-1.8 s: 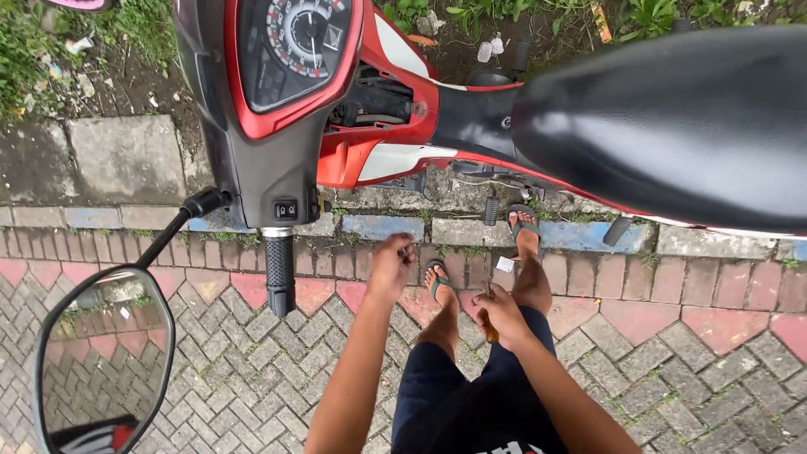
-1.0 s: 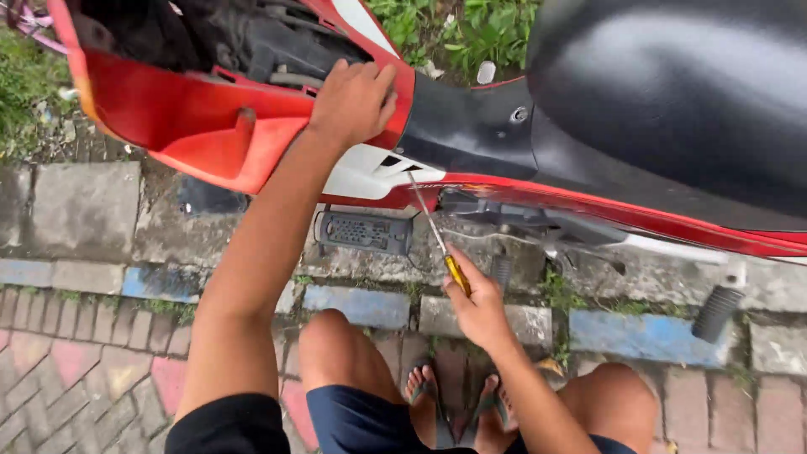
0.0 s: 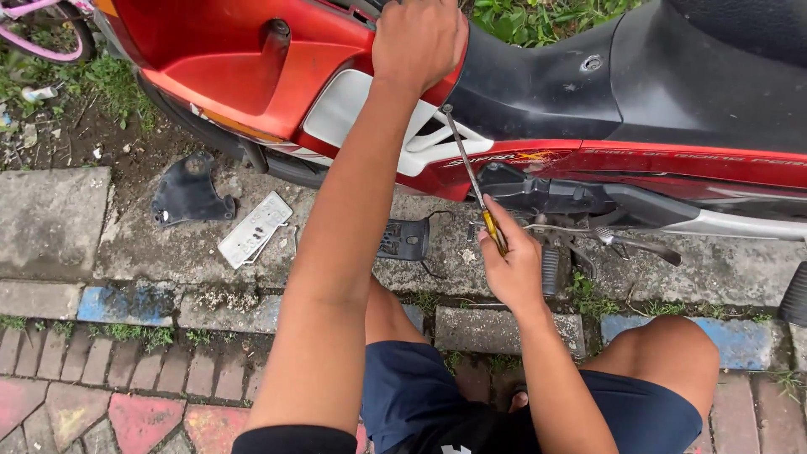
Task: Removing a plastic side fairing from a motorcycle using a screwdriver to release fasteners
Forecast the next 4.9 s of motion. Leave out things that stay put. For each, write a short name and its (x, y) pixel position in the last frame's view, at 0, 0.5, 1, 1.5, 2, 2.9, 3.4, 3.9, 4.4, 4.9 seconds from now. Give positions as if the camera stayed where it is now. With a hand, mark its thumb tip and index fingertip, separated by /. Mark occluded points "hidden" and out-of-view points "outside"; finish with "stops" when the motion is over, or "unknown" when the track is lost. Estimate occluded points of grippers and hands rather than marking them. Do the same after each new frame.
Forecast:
yellow-handled screwdriver: (480, 199) (482, 195) (479, 193) (475, 192) (474, 190) (469, 201) (445, 191) (452, 201) (450, 200) (445, 204)
left hand: (460, 11)/(443, 10) (459, 12)/(440, 4) (468, 24)/(450, 31) (452, 32)/(455, 28) (424, 124)/(419, 85) (426, 123)/(418, 86) (426, 123)/(421, 84) (434, 126)/(422, 110) (449, 153)/(460, 177) (448, 153)/(459, 176)
right hand: (483, 237)/(487, 197) (484, 235)/(489, 198) (486, 236)/(486, 196) (486, 235)/(480, 197) (485, 235)/(475, 199) (481, 224)/(455, 197) (436, 219)/(435, 194) (448, 230)/(456, 190) (460, 243)/(433, 236) (443, 247)/(435, 252)

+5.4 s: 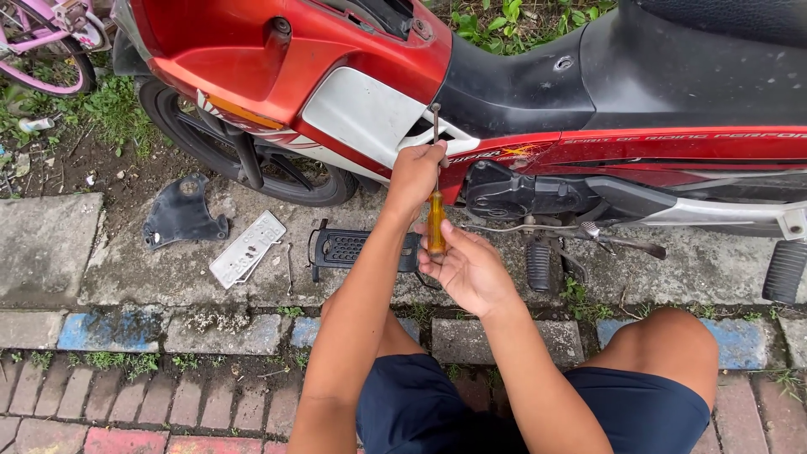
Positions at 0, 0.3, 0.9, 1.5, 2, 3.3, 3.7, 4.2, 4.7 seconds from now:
yellow-handled screwdriver: (436, 192) (443, 191) (449, 190) (451, 190) (449, 192) (445, 193) (450, 194) (455, 193) (449, 190)
left hand: (440, 143)/(449, 166) (443, 142)/(455, 164) (447, 137)/(456, 157) (447, 133)/(460, 152) (446, 137)/(461, 152) (445, 145)/(454, 160) (441, 141)/(455, 157) (442, 132)/(452, 147) (450, 130)/(453, 144)
right hand: (444, 225)/(422, 229) (447, 227)/(436, 230) (458, 219)/(440, 229) (468, 222)/(436, 224) (461, 221)/(440, 227) (460, 218)/(432, 223) (456, 222)/(446, 227) (455, 218)/(447, 222) (453, 230)/(449, 221)

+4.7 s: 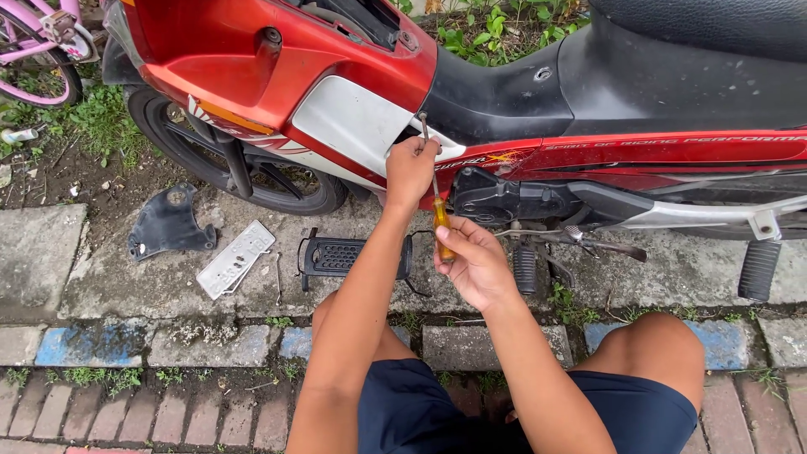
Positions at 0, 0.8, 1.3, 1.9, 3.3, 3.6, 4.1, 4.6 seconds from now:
yellow-handled screwdriver: (436, 194) (440, 195) (442, 203) (471, 217) (534, 245) (585, 173) hidden hidden
small metal screw: (422, 116) (420, 118) (428, 119) (421, 123) (442, 251) (426, 212) (430, 188) (439, 109)
left hand: (437, 137)/(440, 150) (434, 140)/(445, 145) (425, 115)/(427, 125) (419, 121)/(418, 134) (438, 246)/(436, 233) (425, 217)/(417, 196) (425, 186)/(429, 162) (439, 126)/(435, 84)
right hand: (441, 233)/(437, 225) (454, 229)/(435, 227) (438, 242)/(442, 238) (467, 261)/(472, 253) (530, 279)/(517, 267) (575, 217)/(571, 199) unknown

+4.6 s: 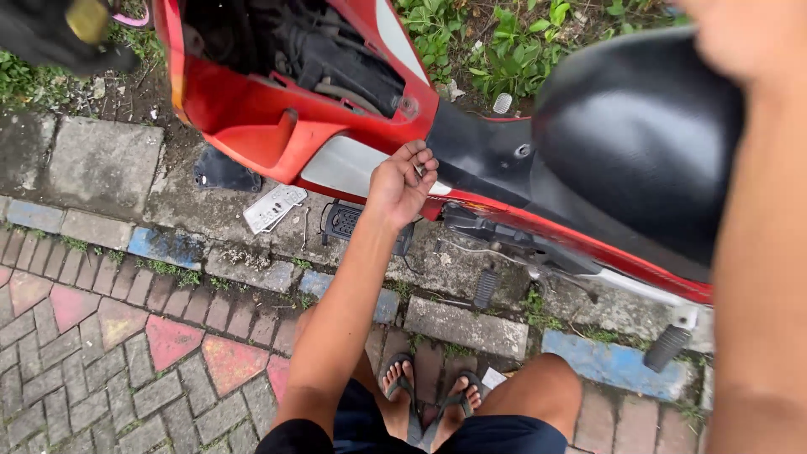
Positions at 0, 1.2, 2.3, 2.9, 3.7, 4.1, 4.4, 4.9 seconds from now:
yellow-handled screwdriver: hidden (605, 20) (494, 52) outside outside hidden hidden hidden
small metal screw: (420, 169) (440, 42) hidden hidden hidden hidden hidden hidden
left hand: (415, 185)/(422, 145) (419, 12)/(452, 2) (456, 125)/(428, 85) (455, 142)/(431, 130) outside unknown
right hand: (649, 16)/(659, 9) (655, 39)/(663, 33) (525, 50)/(522, 39) outside outside unknown

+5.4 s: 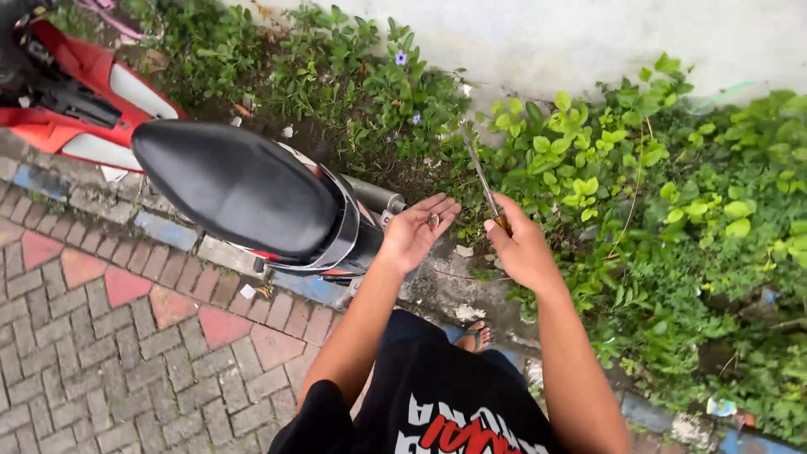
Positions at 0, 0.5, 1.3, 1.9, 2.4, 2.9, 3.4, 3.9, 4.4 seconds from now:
yellow-handled screwdriver: (489, 197) (462, 152) (330, 115) (351, 34) outside outside outside outside outside
small metal screw: (434, 219) (459, 187) (359, 152) (374, 71) (295, 43) (216, 15) outside hidden hidden
left hand: (430, 216)/(445, 194) (450, 178)/(453, 159) (350, 154)/(350, 143) (365, 69)/(378, 65) (373, 28)/(386, 28) (259, 53)/(271, 49) outside (114, 13)/(126, 4) (114, 20)/(120, 7)
right hand: (495, 226)/(493, 200) (468, 190)/(473, 184) (363, 131)/(361, 131) (381, 46)/(379, 49) (382, 4)/(379, 9) outside outside outside outside

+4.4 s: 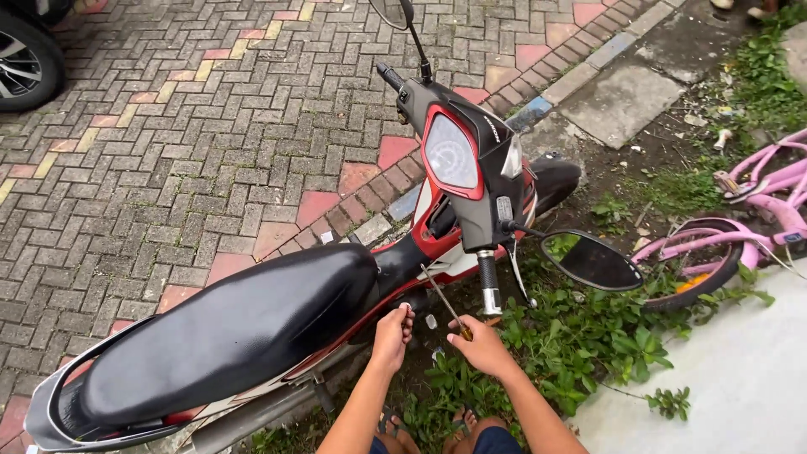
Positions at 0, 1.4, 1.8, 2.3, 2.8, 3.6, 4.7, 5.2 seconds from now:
left hand: (404, 304)/(413, 318) (407, 251)/(406, 257) stops
right hand: (449, 335)/(449, 330) (453, 314)/(452, 300) (457, 313)/(455, 301) (461, 312)/(458, 301) (455, 313)/(453, 301) (457, 309)/(455, 297) (463, 309)/(461, 296) (464, 307)/(461, 300)

